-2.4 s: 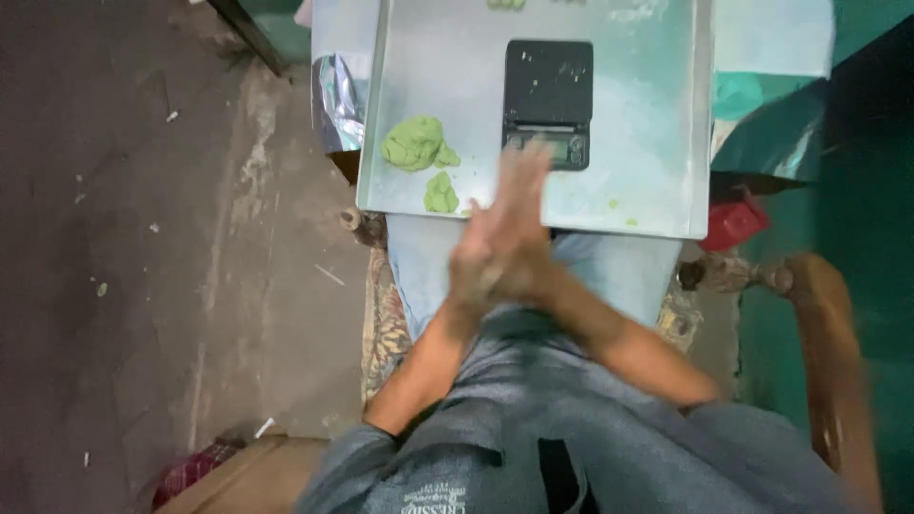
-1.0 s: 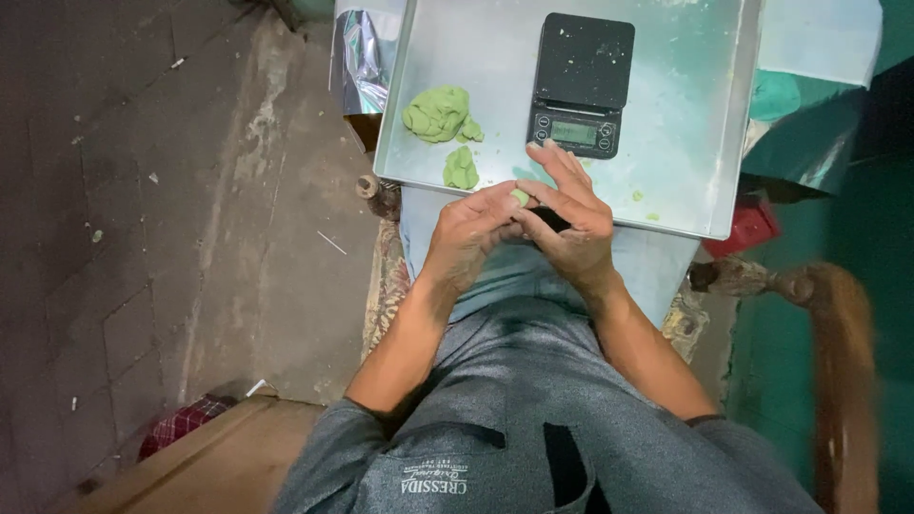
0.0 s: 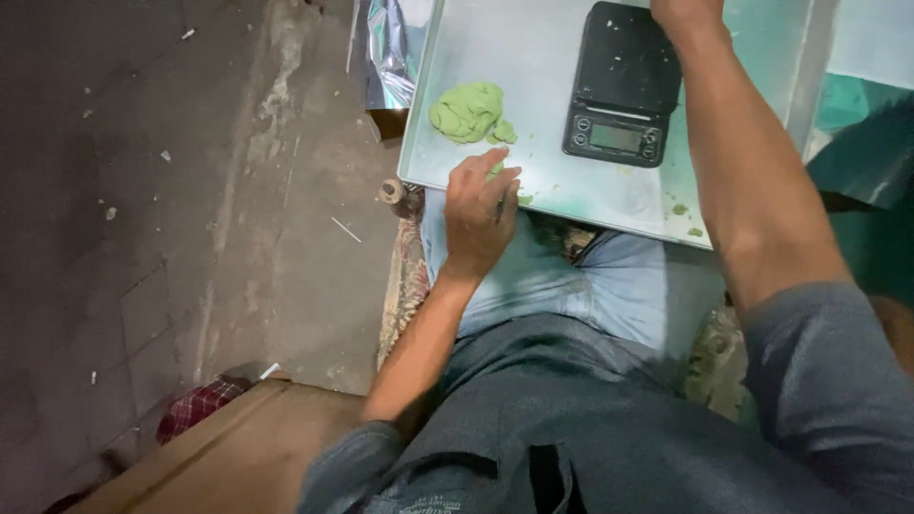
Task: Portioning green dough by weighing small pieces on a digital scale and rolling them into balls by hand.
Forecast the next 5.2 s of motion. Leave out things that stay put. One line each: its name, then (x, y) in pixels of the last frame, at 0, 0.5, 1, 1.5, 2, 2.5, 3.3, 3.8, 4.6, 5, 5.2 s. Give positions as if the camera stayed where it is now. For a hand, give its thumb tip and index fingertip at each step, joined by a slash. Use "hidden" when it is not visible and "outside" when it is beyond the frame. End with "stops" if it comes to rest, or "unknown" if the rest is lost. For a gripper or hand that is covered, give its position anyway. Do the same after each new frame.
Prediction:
small green dough portion: hidden hidden hidden hidden (545, 154) (563, 176) (588, 167) (576, 166) (569, 171) (565, 177) (565, 180)
medium green dough chunk: (496, 170) (496, 170) (496, 169) (496, 156) (481, 157) stops
left hand: (517, 179)/(517, 168) (517, 183)/(517, 173) (503, 186)/(485, 155) (492, 182)/(489, 146) (543, 168)/(531, 136) (556, 173)/(556, 158) (585, 190)/(583, 154) (568, 177)/(572, 169) (564, 179)/(560, 163) (561, 175)/(563, 164) (561, 169)/(561, 156)

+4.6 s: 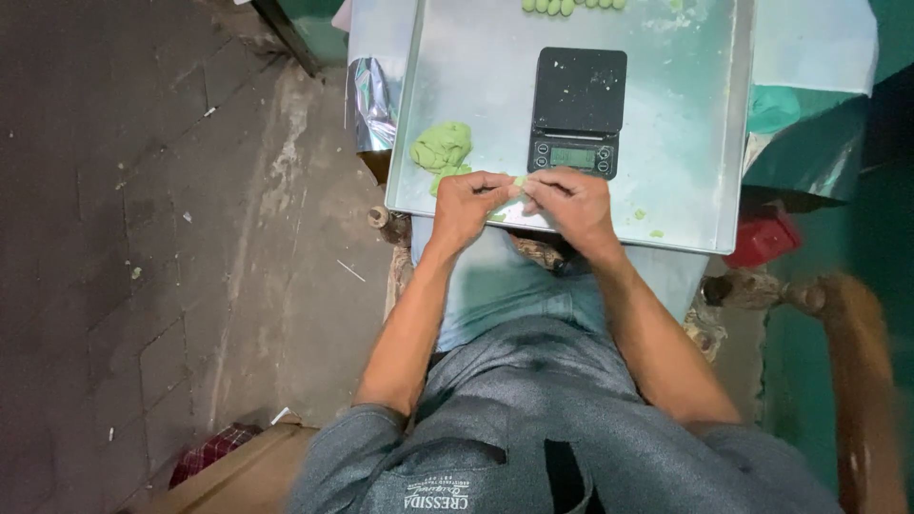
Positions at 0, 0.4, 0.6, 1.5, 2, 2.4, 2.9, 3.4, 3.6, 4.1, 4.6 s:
left hand: (516, 190)/(513, 177) (512, 185)/(513, 177) (511, 180)/(511, 171) (511, 191)/(520, 192) (525, 195)/(521, 189) (515, 196)/(521, 198) (511, 192)/(522, 195) (514, 193)/(510, 176) (516, 185)/(515, 180) stops
right hand: (527, 188)/(526, 180) (517, 196)/(518, 188) (517, 197)/(516, 190) (527, 198)/(528, 191) (520, 199)/(529, 188) (512, 209)/(521, 189) (514, 202)/(522, 189) (521, 200)/(529, 188) (522, 193)/(530, 179) (523, 189)/(528, 181) (518, 196)/(521, 182)

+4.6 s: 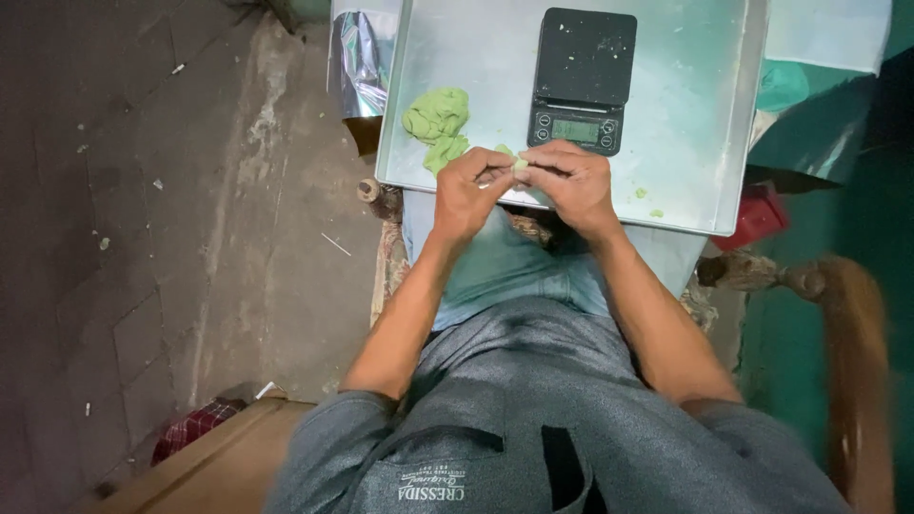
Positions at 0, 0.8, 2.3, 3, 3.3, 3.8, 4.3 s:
small green dough portion: (520, 167) hidden (583, 77) (583, 77) (582, 76) (541, 158) (540, 172)
left hand: (521, 175)/(515, 158) (513, 167)/(512, 148) (508, 184)/(529, 167) (508, 185)/(528, 172) (507, 185)/(528, 171) (530, 165)/(538, 149) (528, 166)/(528, 156)
right hand: (521, 171)/(524, 156) (638, 144)/(629, 124) (675, 114)/(661, 117) (596, 89)/(607, 64) (575, 80)/(588, 59) (541, 158)/(547, 145) (541, 174)/(547, 156)

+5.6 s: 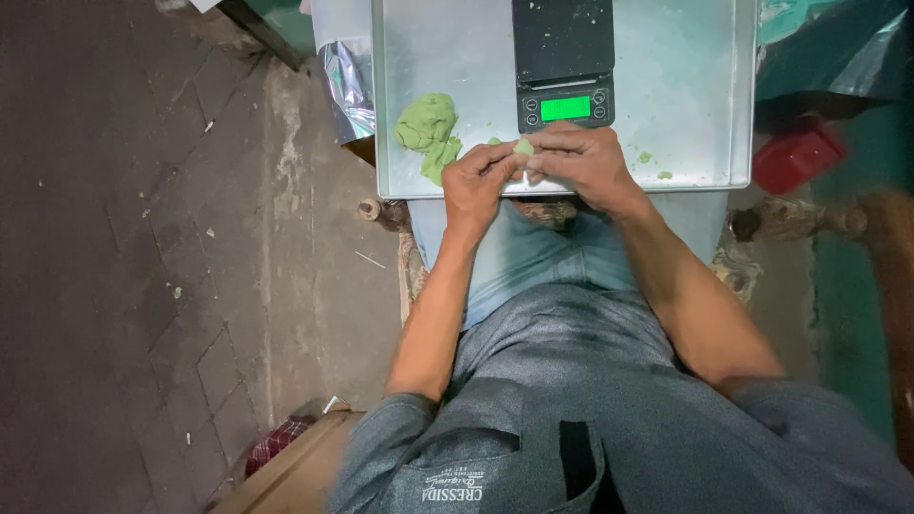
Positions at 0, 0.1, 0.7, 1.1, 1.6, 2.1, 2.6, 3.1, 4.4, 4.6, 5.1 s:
left hand: (522, 157)/(516, 145) (522, 158)/(516, 146) (520, 155)/(527, 152) (524, 162)/(523, 171) (523, 168)/(517, 141) (516, 158)/(517, 138) (530, 167)/(526, 138) (490, 147)/(496, 131) (492, 138)/(477, 113) (484, 140)/(473, 114) (484, 141)/(476, 115)
right hand: (527, 162)/(529, 143) (527, 167)/(530, 140) (515, 165)/(519, 148) (509, 172)/(510, 149) (531, 146)/(525, 145) (513, 158)/(508, 154) (524, 156)/(521, 164) (519, 150)/(516, 165) (528, 147)/(522, 128) (524, 150)/(524, 136) (524, 158)/(529, 136)

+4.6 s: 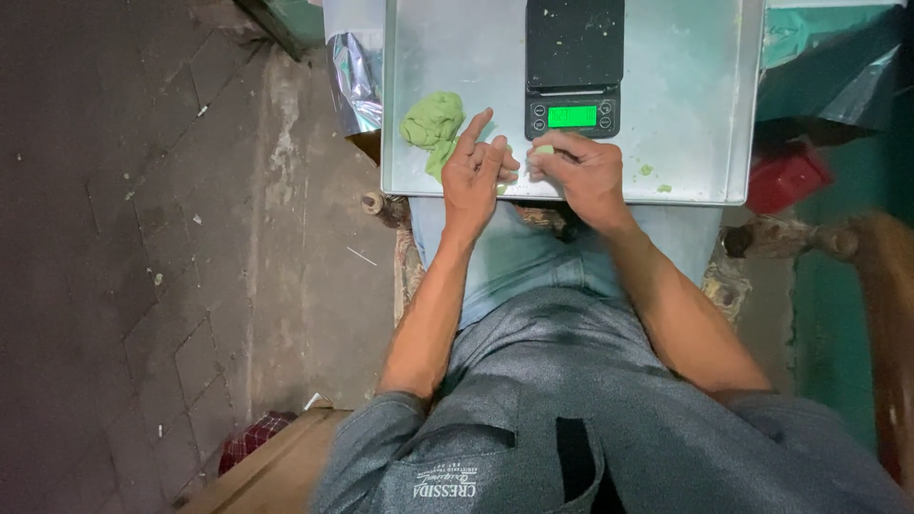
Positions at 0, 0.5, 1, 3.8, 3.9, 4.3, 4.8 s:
small green dough portion: (544, 150) (549, 155) (560, 140) hidden hidden hidden hidden
left hand: (497, 140)/(487, 114) (497, 141)/(489, 115) (499, 142)/(491, 116) (538, 171)/(531, 140) (548, 160)/(544, 145) (497, 89)/(510, 86) (466, 3)/(484, 24)
right hand: (534, 154)/(536, 139) (534, 162)/(541, 140) (546, 144)/(545, 134) (567, 104)/(569, 32) (529, 100)/outside outside (769, 52)/(800, 48)

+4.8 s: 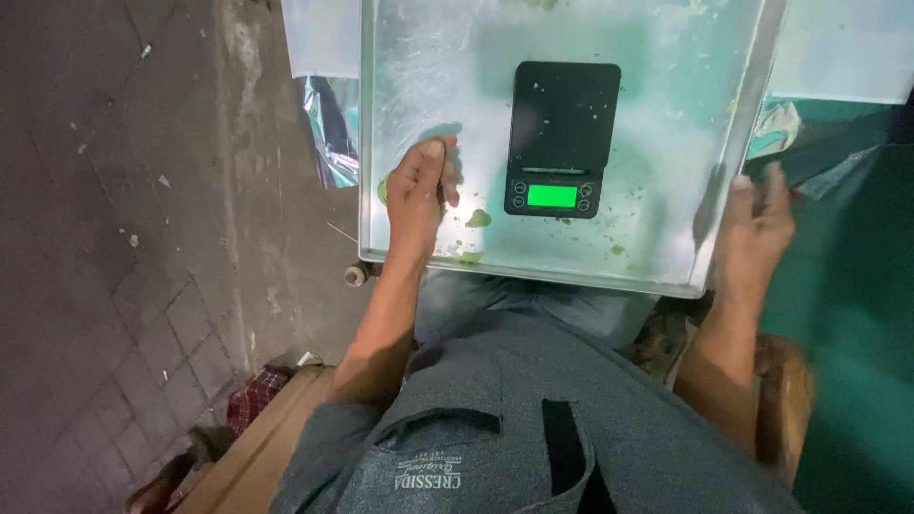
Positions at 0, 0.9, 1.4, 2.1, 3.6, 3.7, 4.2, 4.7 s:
small green dough piece: (478, 218) (478, 218) (478, 218) hidden (588, 181) (585, 188) (578, 189) (594, 195)
left hand: (438, 146)/(458, 144) outside/(551, 7) outside (473, 223)/(471, 228) (597, 192)/(592, 166) (592, 199)/(588, 174) (584, 201)/(578, 177) (596, 210)/(600, 187)
right hand: (742, 182)/(775, 169) (706, 208)/(726, 195) (696, 211)/(750, 191) (627, 115)/(630, 85) (603, 197)/(607, 165) (601, 201)/(608, 172) (602, 207)/(606, 183) (603, 212)/(609, 183)

